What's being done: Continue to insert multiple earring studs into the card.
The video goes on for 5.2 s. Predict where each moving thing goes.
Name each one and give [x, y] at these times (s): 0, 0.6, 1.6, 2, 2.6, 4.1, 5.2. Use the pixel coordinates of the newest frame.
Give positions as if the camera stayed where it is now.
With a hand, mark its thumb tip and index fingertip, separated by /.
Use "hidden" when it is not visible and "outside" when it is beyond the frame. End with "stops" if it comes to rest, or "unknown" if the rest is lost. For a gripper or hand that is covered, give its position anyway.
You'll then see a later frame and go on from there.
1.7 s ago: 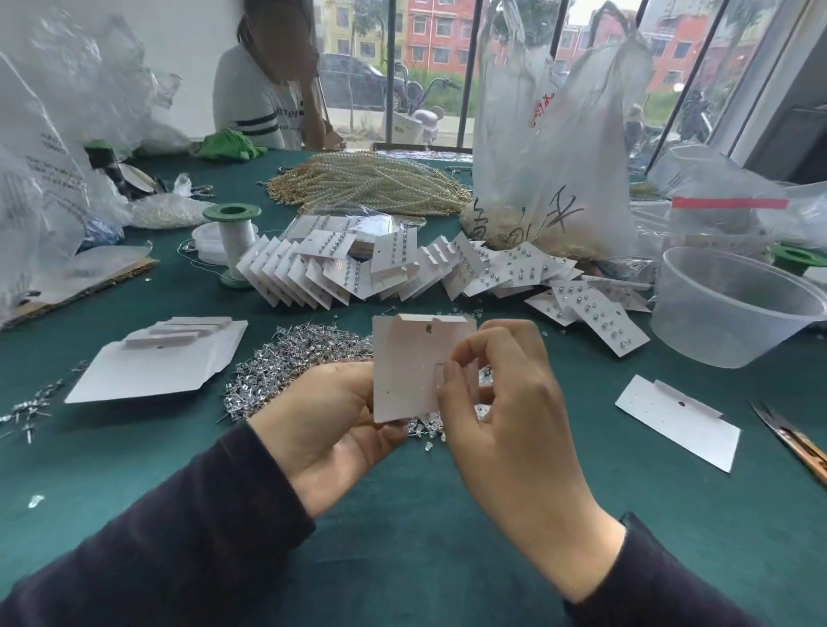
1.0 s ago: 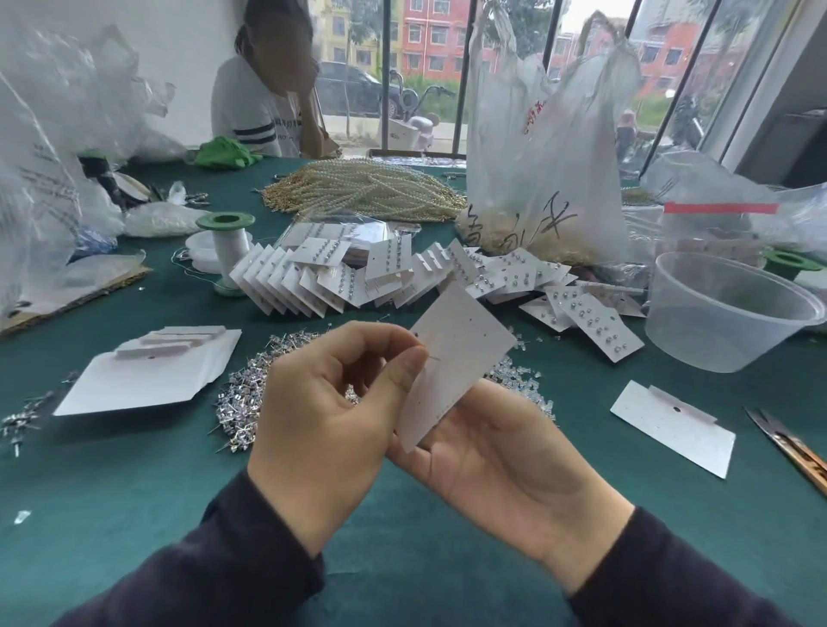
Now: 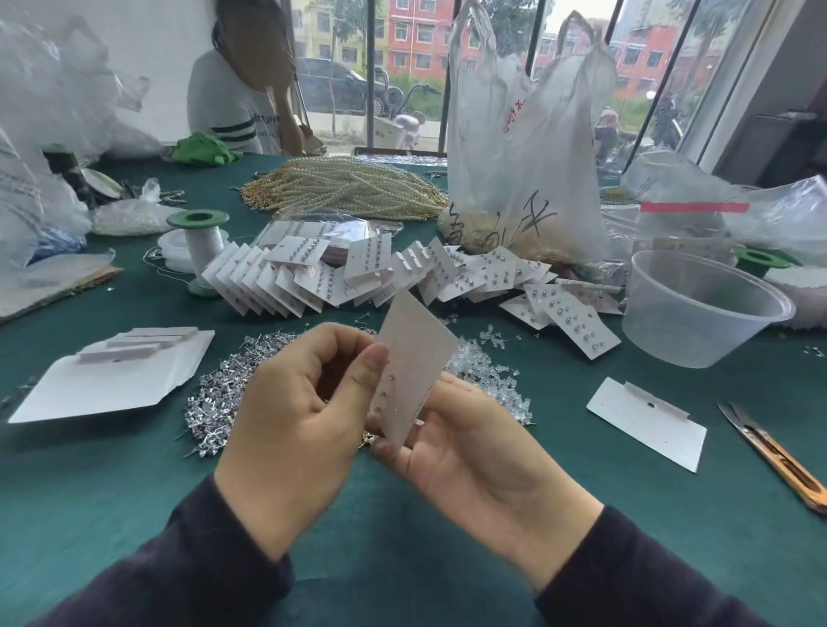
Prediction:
white earring display card: [408, 366] [417, 363] [459, 339] [422, 370] [421, 377] [408, 384] [392, 392]
left hand: [390, 349]/[396, 363] [404, 377]/[399, 377] [384, 418]/[384, 431] [409, 368]/[416, 361] [408, 368]/[413, 365] [402, 368]/[407, 355] [397, 408]/[408, 400]
right hand: [381, 384]/[353, 360] [378, 388]/[355, 368] [440, 351]/[418, 346] [392, 379]/[366, 364] [390, 384]/[357, 377] [377, 405]/[341, 384] [429, 379]/[425, 376]

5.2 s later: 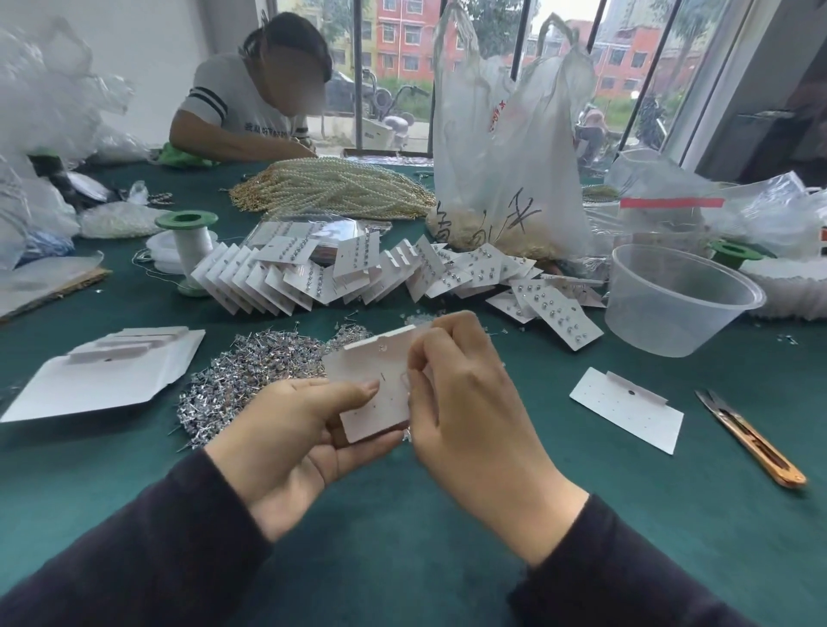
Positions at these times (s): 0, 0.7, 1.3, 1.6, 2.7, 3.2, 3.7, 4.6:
white earring display card: [380, 383] [371, 389] [375, 376] [348, 342] [378, 383] [372, 383] [372, 385] [372, 391]
left hand: [385, 397]/[395, 390] [374, 399]/[382, 380] [370, 378]/[371, 377] [338, 344]/[345, 350] [385, 379]/[398, 393] [384, 377]/[397, 378] [386, 380]/[404, 374] [381, 388]/[407, 377]
right hand: [415, 370]/[412, 367] [385, 383]/[391, 373] [421, 330]/[413, 320] [423, 363]/[424, 360] [404, 375]/[402, 372] [386, 384]/[391, 383] [393, 381]/[392, 384] [392, 382]/[392, 390]

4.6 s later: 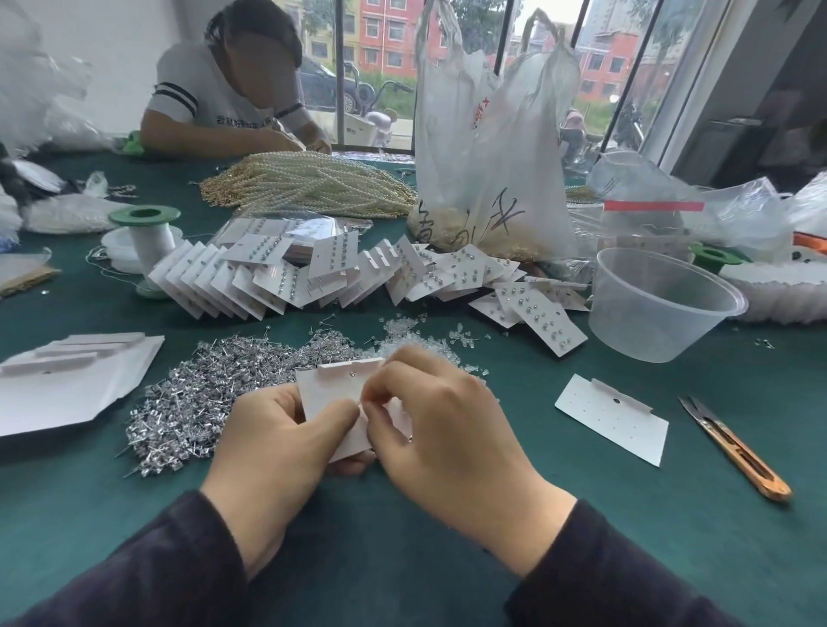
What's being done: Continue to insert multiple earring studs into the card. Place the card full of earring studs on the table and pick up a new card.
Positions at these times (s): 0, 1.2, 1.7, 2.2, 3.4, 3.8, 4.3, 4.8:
white earring display card: [346, 407] [391, 342] [437, 333] [432, 344] [425, 355] [400, 377] [391, 392] [360, 396]
left hand: [356, 402]/[385, 392] [344, 330]/[358, 359] [329, 401]/[314, 402] [325, 370]/[315, 375] [315, 371]/[312, 368] [350, 336]/[339, 343] [337, 347]/[333, 356] [326, 319]/[366, 345]
right hand: [368, 398]/[368, 406] [404, 344]/[402, 347] [432, 324]/[405, 309] [425, 339]/[387, 325] [416, 357]/[376, 341] [391, 366]/[349, 362] [377, 367]/[334, 362] [372, 375]/[366, 375]

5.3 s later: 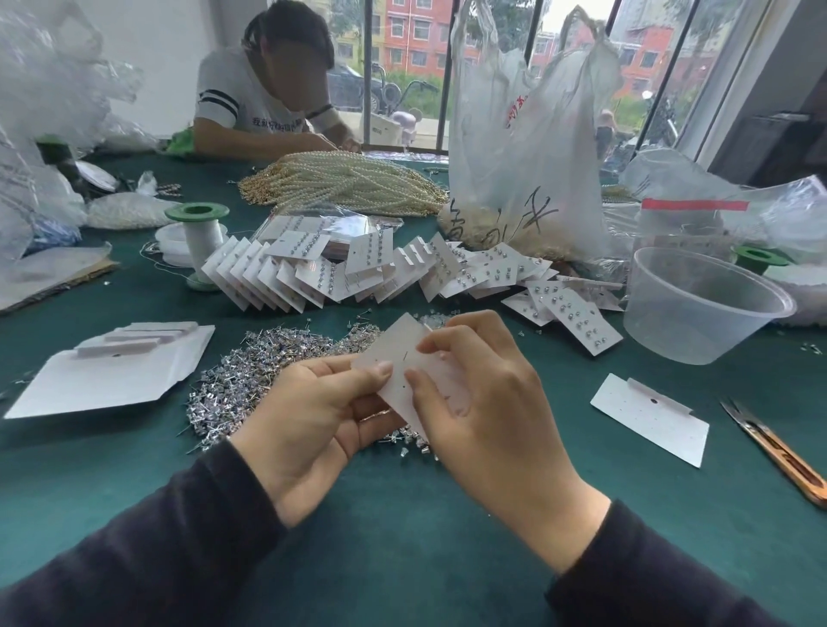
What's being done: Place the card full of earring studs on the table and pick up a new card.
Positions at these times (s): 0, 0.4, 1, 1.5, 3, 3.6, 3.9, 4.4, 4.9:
white earring display card: [411, 375] [409, 369] [363, 349] [377, 366] [399, 413] [398, 417] [392, 411] stops
left hand: [395, 370]/[416, 365] [413, 366]/[428, 382] [330, 327]/[344, 348] [343, 344]/[354, 364] [385, 380]/[403, 413] [383, 382]/[403, 415] [379, 381]/[401, 416] [379, 378]/[399, 419] [387, 379]/[399, 417]
right hand: [409, 368]/[417, 345] [412, 359]/[414, 362] [471, 370]/[459, 361] [467, 372]/[460, 381] [396, 384]/[390, 387] [391, 388]/[386, 395] [389, 395]/[381, 397] [385, 397]/[377, 398] [395, 394]/[393, 400]

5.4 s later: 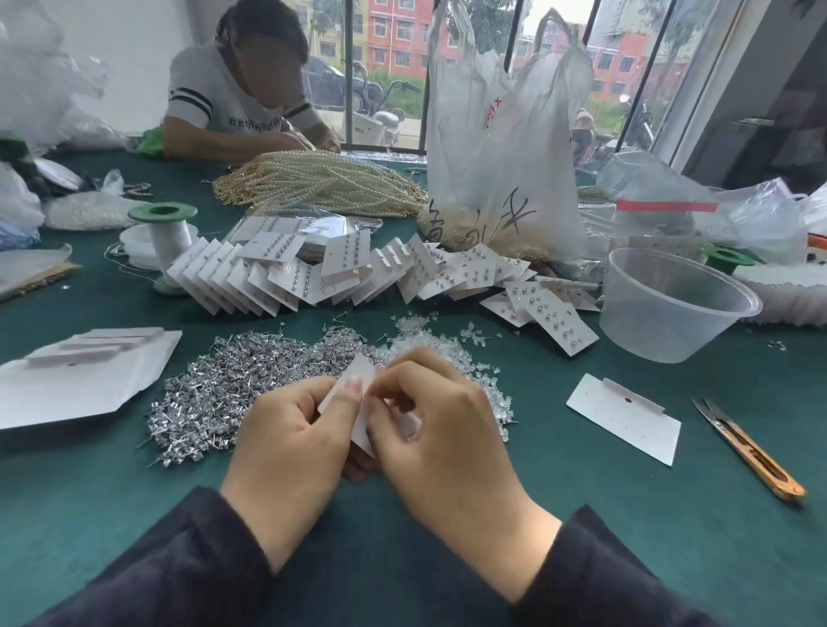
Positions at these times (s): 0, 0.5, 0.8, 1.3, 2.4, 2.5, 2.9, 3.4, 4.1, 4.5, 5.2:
white earring display card: [363, 405] [429, 342] [437, 365] [444, 367] [414, 410] [412, 415] [417, 412] [399, 407] [379, 417] [384, 439] [398, 455]
left hand: [362, 370]/[372, 421] [289, 355]/[283, 331] [304, 365]/[297, 367] [322, 357]/[313, 365] [383, 349]/[368, 353] [371, 359]/[370, 358] [372, 360]/[364, 361] [377, 363]/[381, 357] [345, 386]/[347, 388] [354, 406]/[355, 408] [363, 411]/[368, 418]
right hand: [370, 394]/[369, 404] [434, 329]/[432, 330] [436, 330]/[431, 336] [424, 351]/[405, 336] [405, 390]/[349, 373] [398, 402]/[344, 379] [403, 392]/[352, 375] [373, 372]/[372, 378] [448, 349]/[435, 345] [443, 377]/[438, 384] [435, 370]/[427, 370]

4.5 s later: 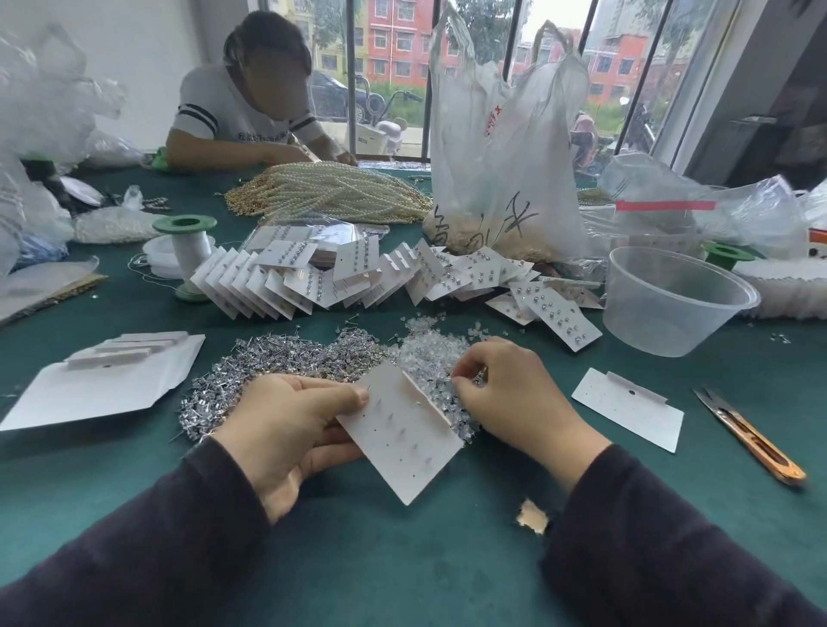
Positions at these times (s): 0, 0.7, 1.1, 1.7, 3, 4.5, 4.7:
white earring display card: [399, 430] [412, 445] [405, 452] [400, 458] [406, 476] [385, 455] [408, 423]
left hand: [370, 400]/[372, 401] [379, 405]/[384, 411] [381, 400]/[389, 410] [374, 404]/[390, 418] [377, 416]/[391, 434] [389, 387]/[406, 398] [376, 333]/[409, 370]
right hand: [452, 373]/[448, 380] [445, 365]/[437, 365] [392, 380]/[382, 378] [384, 393]/[372, 397] [385, 408]/[374, 412] [384, 384]/[385, 392] [415, 356]/[403, 363]

